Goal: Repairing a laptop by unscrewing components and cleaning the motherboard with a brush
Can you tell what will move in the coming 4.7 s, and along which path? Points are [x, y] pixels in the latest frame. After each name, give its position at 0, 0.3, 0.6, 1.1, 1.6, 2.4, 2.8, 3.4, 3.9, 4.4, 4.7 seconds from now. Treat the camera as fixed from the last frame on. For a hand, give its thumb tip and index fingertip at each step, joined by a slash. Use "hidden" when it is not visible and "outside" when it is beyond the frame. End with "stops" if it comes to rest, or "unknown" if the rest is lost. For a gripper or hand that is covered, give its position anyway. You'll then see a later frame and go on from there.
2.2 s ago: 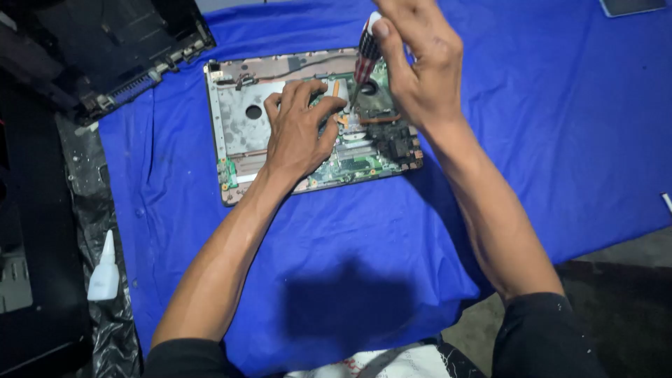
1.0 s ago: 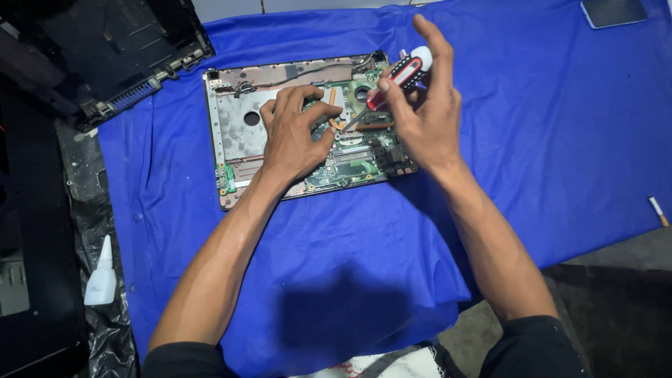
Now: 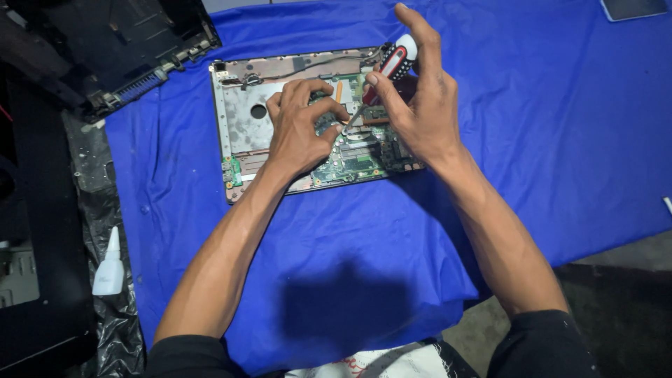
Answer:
red, white and black screwdriver: [378, 83] [378, 83] [376, 86] [376, 87] [367, 87] [367, 92] [363, 96] [379, 81] [366, 93] [363, 101] [360, 98]
right hand: [372, 73]/[404, 12] [370, 73]/[403, 13] [369, 76]/[397, 14] [367, 77]/[398, 17] [356, 87]/[377, 27] [381, 57]/[369, 38] [368, 70]/[356, 32] [376, 77]/[393, 22] [366, 86]/[375, 34] [357, 93]/[357, 54] [378, 78]/[356, 44]

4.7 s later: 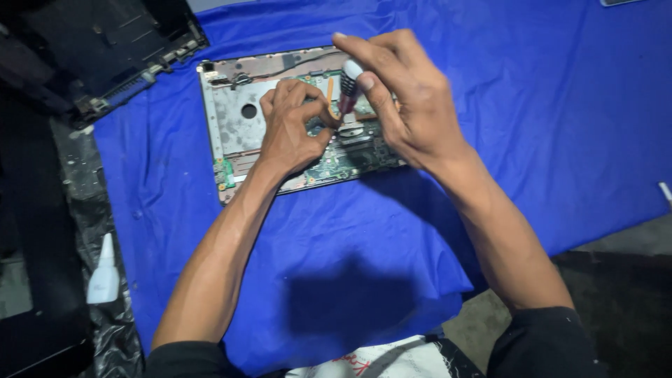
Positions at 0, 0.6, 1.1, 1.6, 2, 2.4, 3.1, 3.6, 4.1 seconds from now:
red, white and black screwdriver: [348, 94] [346, 95] [342, 96] [349, 89] [347, 90] [338, 95] [356, 92] [353, 90] [485, 83]
left hand: [330, 130]/[332, 127] [331, 131]/[331, 126] [330, 130]/[331, 125] [326, 134]/[331, 129] [326, 135]/[330, 128] [326, 133]/[332, 126] [327, 135]/[329, 128] [330, 131]/[331, 128] [312, 110]/[321, 106]
right hand: [364, 73]/[341, 40] [364, 72]/[341, 36] [348, 100]/[332, 50] [351, 85]/[356, 31] [346, 85]/[348, 34] [355, 67]/[328, 38] [349, 67]/[346, 23] [350, 70]/[353, 30] [495, 36]/[492, 29]

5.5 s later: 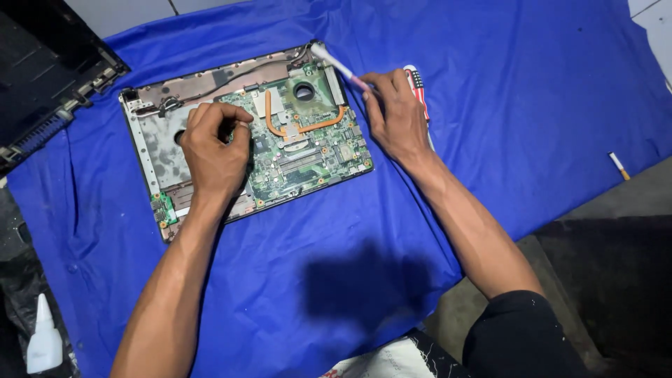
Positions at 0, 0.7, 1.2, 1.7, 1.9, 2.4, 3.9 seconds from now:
red, white and black screwdriver: [421, 103] [421, 103] [421, 103] [421, 103] [421, 103] [403, 53] [278, 110]
pink and white toothbrush: [357, 81] [347, 98] [339, 102] [361, 55] [302, 61] stops
left hand: [241, 125]/[247, 122] [240, 123]/[247, 124] [244, 126]/[250, 126] [240, 126]/[252, 127] [239, 127]/[250, 127] [264, 138]/[276, 136] [260, 143]/[276, 141]
right hand: [365, 93]/[360, 78] [358, 96]/[365, 97] [357, 96]/[365, 99] [381, 81]/[377, 58] [388, 76]/[387, 55] [395, 48]/outside [271, 109]/[280, 58]

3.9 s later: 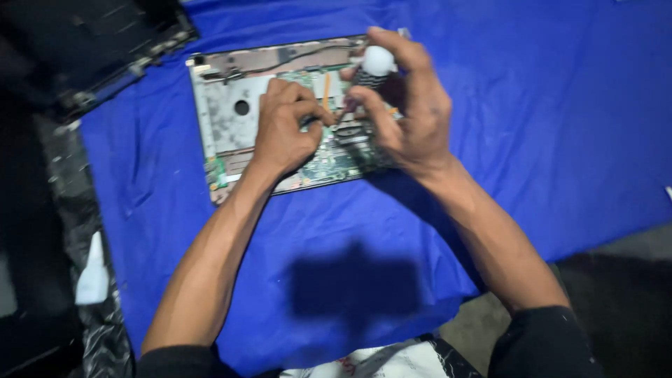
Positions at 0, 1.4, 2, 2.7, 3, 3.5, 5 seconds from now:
red, white and black screwdriver: [360, 87] [349, 93] [351, 92] [352, 95] [351, 94] [352, 94] [341, 94]
left hand: [316, 123]/[333, 122] [317, 123]/[331, 122] [318, 125]/[332, 122] [326, 125]/[331, 122] stops
right hand: [353, 86]/[375, 35] [343, 92]/[360, 43] [347, 92]/[367, 44] [347, 97]/[367, 46] [347, 96]/[366, 47] [347, 97]/[367, 48] [347, 71]/[335, 30]

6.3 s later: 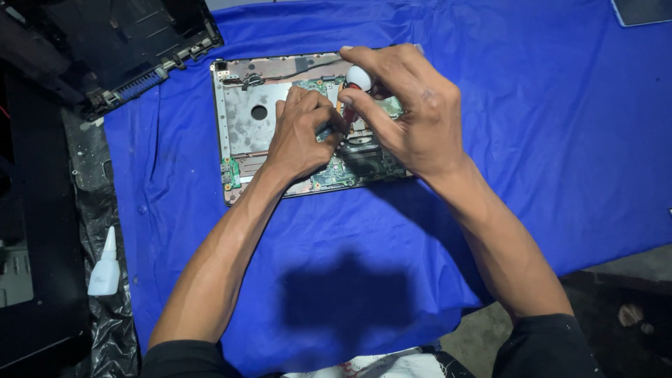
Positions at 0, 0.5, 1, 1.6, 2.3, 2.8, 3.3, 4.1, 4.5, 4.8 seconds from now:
red, white and black screwdriver: [353, 103] [358, 99] [357, 105] [366, 91] [347, 101] [348, 102] [354, 109] [359, 103] [357, 102] [354, 106]
right hand: [342, 91]/[346, 53] [349, 87]/[353, 45] [369, 86]/[344, 45] [379, 75]/[351, 31] [352, 70]/[340, 46] [341, 91]/[346, 41] [352, 80]/[351, 44] [364, 69]/[354, 40] [366, 77]/[345, 44] [362, 77]/[343, 45]

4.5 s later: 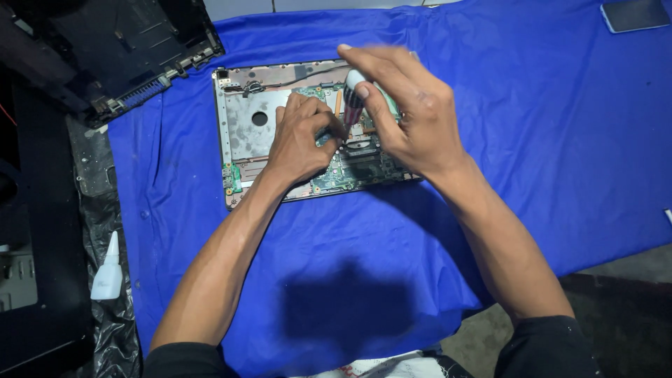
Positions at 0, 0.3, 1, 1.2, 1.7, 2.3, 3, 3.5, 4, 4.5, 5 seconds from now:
red, white and black screwdriver: [353, 105] [348, 110] [353, 108] [355, 106] [358, 107] [358, 106] [501, 57] [595, 81] stops
pink and white toothbrush: hidden hidden hidden hidden [419, 71] [419, 71] [419, 71] [450, 81] [485, 71] [440, 78] [435, 85]
left hand: [337, 139]/[341, 137] [335, 140]/[345, 138] [335, 140]/[344, 137] [337, 140]/[340, 138] [335, 140]/[343, 137] [337, 140]/[340, 135] [337, 143]/[338, 139] [333, 139]/[337, 136] [333, 139]/[336, 136] [327, 121]/[330, 114] [330, 124]/[330, 104]
right hand: [363, 83]/[342, 52] [359, 83]/[341, 53] [358, 86]/[346, 52] [363, 82]/[349, 49] [363, 85]/[352, 39] [343, 102]/[344, 52] [444, 82]/[452, 79] [446, 97]/[440, 89] [475, 77]/[477, 92] [429, 91]/[440, 95] [425, 93]/[438, 102]

